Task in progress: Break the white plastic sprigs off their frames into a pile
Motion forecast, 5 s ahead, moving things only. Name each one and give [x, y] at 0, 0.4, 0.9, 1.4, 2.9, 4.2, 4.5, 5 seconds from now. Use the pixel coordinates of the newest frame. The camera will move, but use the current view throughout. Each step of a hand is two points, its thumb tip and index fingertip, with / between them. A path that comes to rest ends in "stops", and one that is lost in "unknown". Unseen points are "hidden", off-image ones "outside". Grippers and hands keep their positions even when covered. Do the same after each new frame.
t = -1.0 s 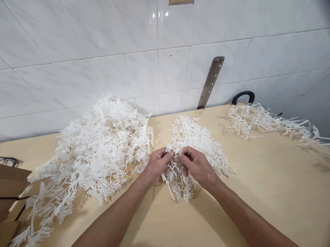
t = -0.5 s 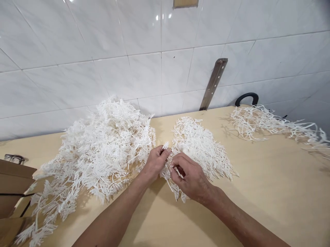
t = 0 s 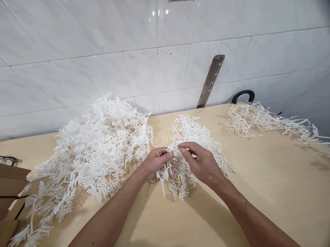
left hand: [178, 154]/[172, 159] [180, 157]/[172, 162] [181, 157]/[175, 163] [179, 154]/[171, 160] [179, 168]/[170, 172] [180, 157]/[175, 162] [180, 160]/[175, 161] [179, 156]/[176, 161]
right hand: [183, 151]/[178, 150] [179, 156]/[177, 159] [186, 151]/[185, 153] [178, 157]/[176, 158] [179, 159]/[174, 157] [181, 152]/[182, 158] stops

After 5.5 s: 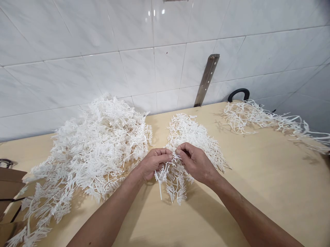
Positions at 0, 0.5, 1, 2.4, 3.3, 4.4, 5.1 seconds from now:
left hand: [176, 157]/[173, 160] [179, 161]/[175, 164] [178, 162]/[174, 165] [177, 164]/[173, 167] [177, 160]/[174, 163] stops
right hand: [177, 150]/[179, 157] [177, 155]/[176, 159] [178, 156]/[178, 161] [179, 158]/[178, 163] [178, 157]/[177, 163] [176, 156]/[173, 160] [177, 156]/[175, 159]

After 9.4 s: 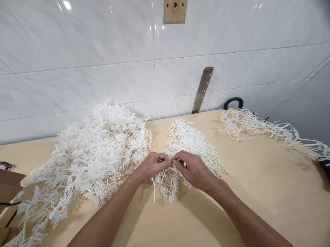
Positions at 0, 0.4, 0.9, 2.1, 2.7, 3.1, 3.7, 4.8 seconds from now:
white plastic branched frame with sprigs: [167, 180] [167, 180] [167, 180] [162, 173] [160, 164] [162, 165] [168, 170] [166, 173]
left hand: [172, 164]/[171, 169] [172, 163]/[170, 169] [172, 164]/[167, 169] [162, 145]/[157, 154] [153, 138]/[149, 146] [154, 139]/[151, 144] [163, 144]/[163, 152] [164, 149]/[161, 158]

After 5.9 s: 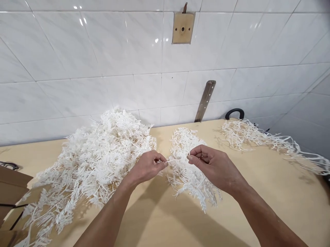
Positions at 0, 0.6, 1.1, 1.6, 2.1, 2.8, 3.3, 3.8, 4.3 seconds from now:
white plastic branched frame with sprigs: [191, 179] [188, 177] [167, 195] [165, 193] [166, 192] [169, 188] [168, 186] [169, 188] [168, 197]
left hand: [167, 164]/[168, 167] [165, 158]/[162, 158] [162, 151]/[157, 155] [167, 154]/[162, 158] [168, 159]/[167, 159] [165, 161]/[168, 155] [160, 158]/[169, 154] [164, 159]/[169, 159] [168, 161]/[170, 164]
right hand: [189, 157]/[191, 160] [195, 157]/[197, 158] [175, 183]/[176, 183] [183, 167]/[179, 165] [175, 159]/[173, 160] [170, 158]/[168, 154] [173, 157]/[172, 153] [177, 154]/[175, 153] [172, 159]/[171, 157]

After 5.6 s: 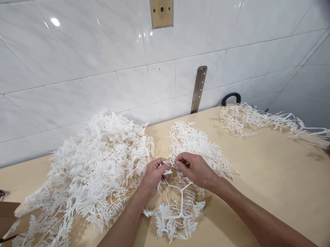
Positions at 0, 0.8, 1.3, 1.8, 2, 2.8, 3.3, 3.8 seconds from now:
left hand: [173, 165]/[172, 166] [171, 162]/[170, 167] [170, 162]/[171, 164] [170, 166]/[174, 165] [171, 166]/[175, 168] [171, 163]/[171, 172] [174, 166]/[175, 173] [175, 167]/[177, 171]
right hand: [179, 162]/[177, 166] [180, 161]/[175, 163] [188, 152]/[186, 154] [175, 163]/[173, 161] [176, 166]/[172, 166] [179, 164]/[174, 165] [180, 166]/[180, 172] [181, 164]/[179, 169]

